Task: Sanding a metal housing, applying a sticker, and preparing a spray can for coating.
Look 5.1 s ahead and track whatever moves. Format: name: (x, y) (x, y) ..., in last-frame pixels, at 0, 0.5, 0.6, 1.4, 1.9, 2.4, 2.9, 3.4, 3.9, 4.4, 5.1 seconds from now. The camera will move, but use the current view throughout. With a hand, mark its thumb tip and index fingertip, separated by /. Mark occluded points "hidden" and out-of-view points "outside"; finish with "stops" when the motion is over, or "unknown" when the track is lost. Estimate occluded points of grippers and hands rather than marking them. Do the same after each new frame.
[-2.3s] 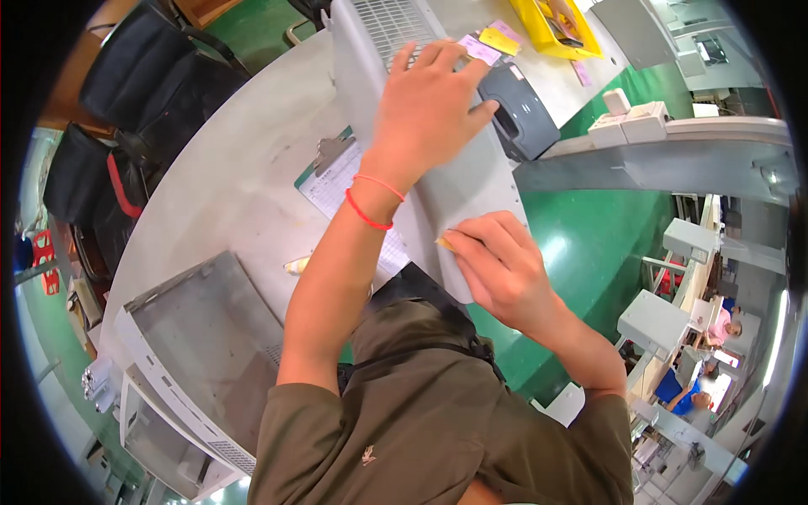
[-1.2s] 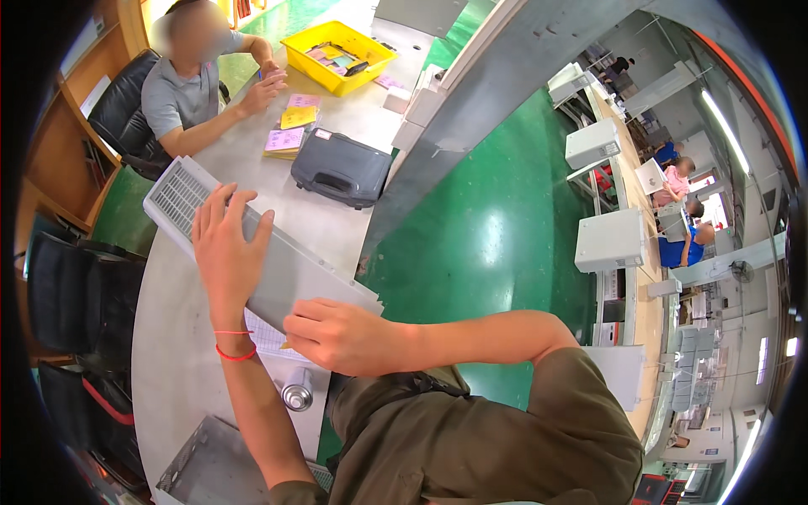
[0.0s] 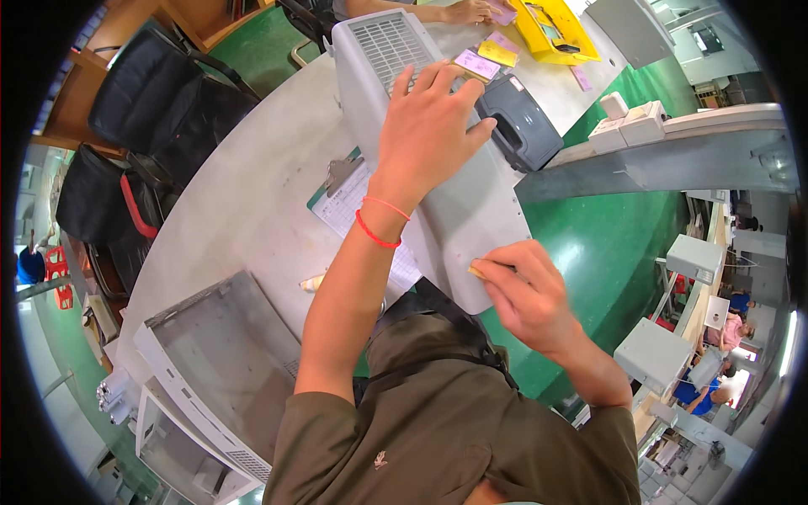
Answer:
light gray vented metal housing: (439, 187) (441, 188) (443, 184) (443, 186) (452, 151) stops
folded black and yellow sandpaper: (481, 269) (455, 259) (469, 272) (453, 247) (629, 266) (583, 269) (546, 258) (555, 265) (547, 277) (546, 239) (580, 239)
left hand: (486, 120)/(473, 92) (488, 118)/(475, 90) (488, 118)/(476, 90) (486, 119)/(473, 89) (544, 318)/(561, 265) (528, 271)/(540, 227) (540, 285)/(545, 248) (530, 268)/(541, 239) (525, 291)/(553, 224) (536, 253)/(517, 180) (466, 177)/(452, 130)
right hand: (488, 277)/(481, 265) (473, 276)/(466, 254) (476, 281)/(470, 260) (472, 259)/(464, 243) (621, 259)/(624, 250) (592, 264)/(584, 244) (568, 247)/(555, 235) (563, 271)/(554, 252) (538, 290)/(533, 246) (524, 337)/(590, 200) (572, 244)/(576, 214)

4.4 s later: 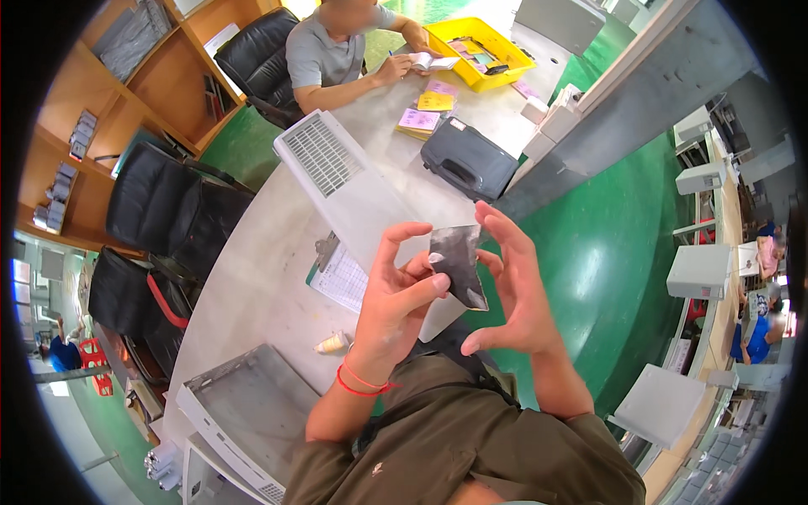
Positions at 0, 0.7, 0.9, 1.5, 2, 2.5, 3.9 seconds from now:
light gray vented metal housing: (369, 212) (369, 212) (369, 212) (390, 234) stops
folded black and yellow sandpaper: (458, 265) (495, 256) (477, 259) (436, 299) (434, 298) stops
left hand: (446, 280)/(425, 224) (375, 237)/(360, 204) (348, 186)/(345, 179) (393, 161)/(378, 141) (398, 162)/(380, 139) stops
right hand: (457, 352)/(487, 219) (486, 262)/(488, 234) (465, 272)/(459, 253) (451, 314)/(427, 303) stops

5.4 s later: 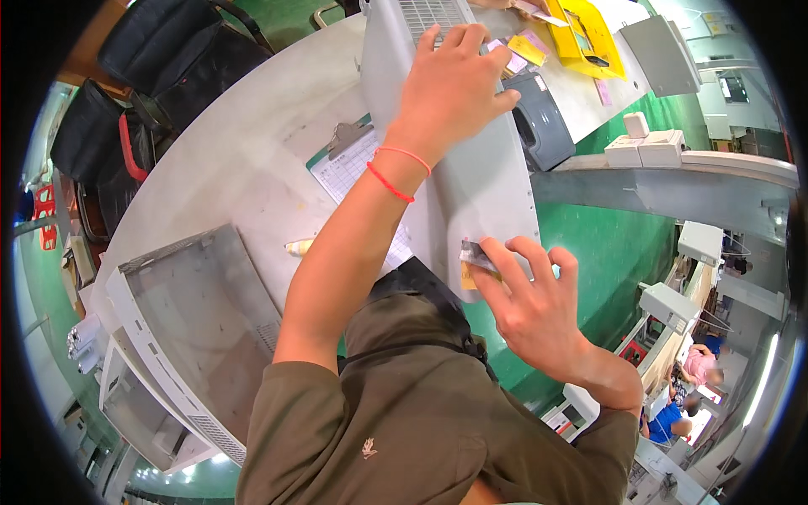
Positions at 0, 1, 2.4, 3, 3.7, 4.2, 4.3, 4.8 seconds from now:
folded black and yellow sandpaper: (477, 263) (473, 247) (475, 252) (476, 259) (469, 247) (479, 252) (474, 242) (470, 243)
right hand: (491, 281)/(482, 264) (493, 276)/(477, 253) stops

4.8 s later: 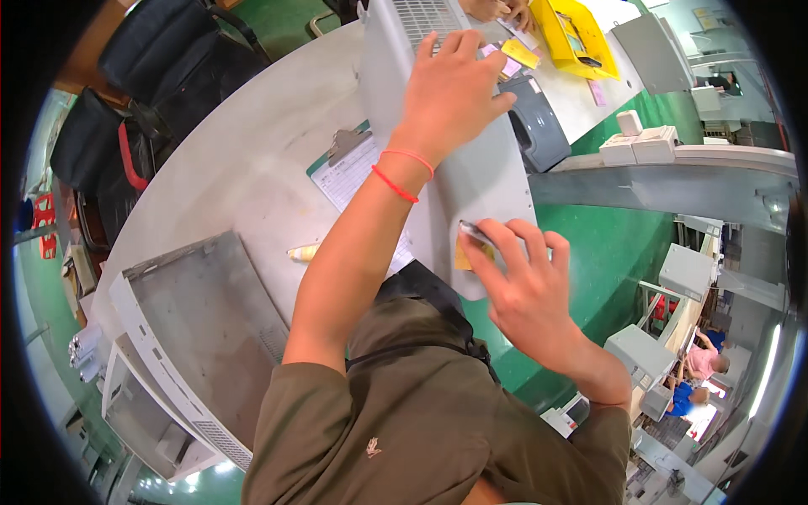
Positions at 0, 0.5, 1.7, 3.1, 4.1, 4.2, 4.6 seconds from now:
folded black and yellow sandpaper: (472, 244) (475, 249) (480, 253) (482, 257) (480, 250) (483, 256) (473, 234)

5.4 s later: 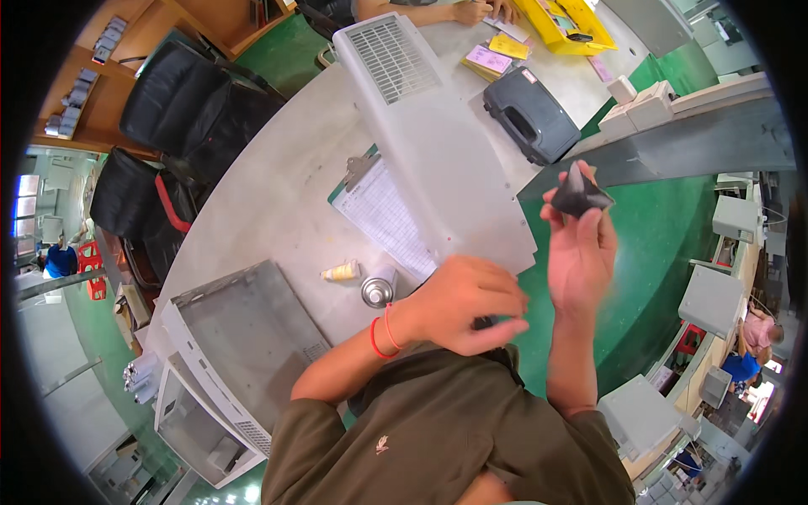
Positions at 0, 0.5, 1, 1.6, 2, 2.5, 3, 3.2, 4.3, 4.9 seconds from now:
light gray vented metal housing: (437, 151) (438, 154) (440, 151) (439, 150) (442, 147) (435, 132) (435, 132) (435, 132) (435, 132) (430, 178)
folded black and yellow sandpaper: (579, 194) (528, 190) (529, 194) (528, 194) (531, 190) (507, 185) (481, 167) (499, 175) (516, 230) (488, 257)
left hand: (506, 327)/(516, 309) (450, 231)/(398, 172) (457, 243)/(398, 172) (457, 246)/(398, 173) (414, 219)/(378, 174) (492, 205)/(500, 155) (463, 191)/(442, 141) (478, 205)/(449, 142) (466, 98)/(459, 78) (485, 100)/(469, 70)
right hand: (595, 211)/(576, 170) (527, 208)/(518, 172) (520, 211)/(518, 173) (519, 212)/(518, 174) (530, 208)/(522, 172) (526, 186)/(497, 189) (498, 234)/(503, 197) (512, 222)/(520, 199) (499, 243)/(493, 219) (503, 275)/(471, 245)

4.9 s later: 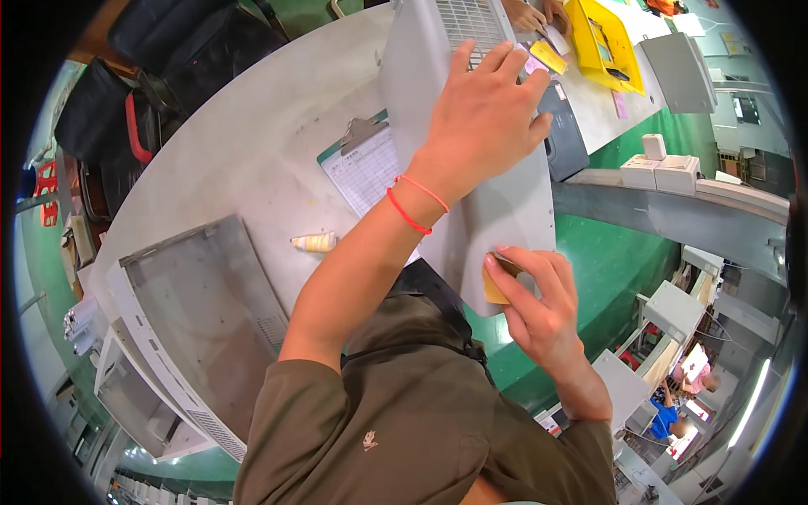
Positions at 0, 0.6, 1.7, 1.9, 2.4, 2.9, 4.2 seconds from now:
folded black and yellow sandpaper: (501, 275) (498, 278) (495, 275) (493, 269) (488, 257) stops

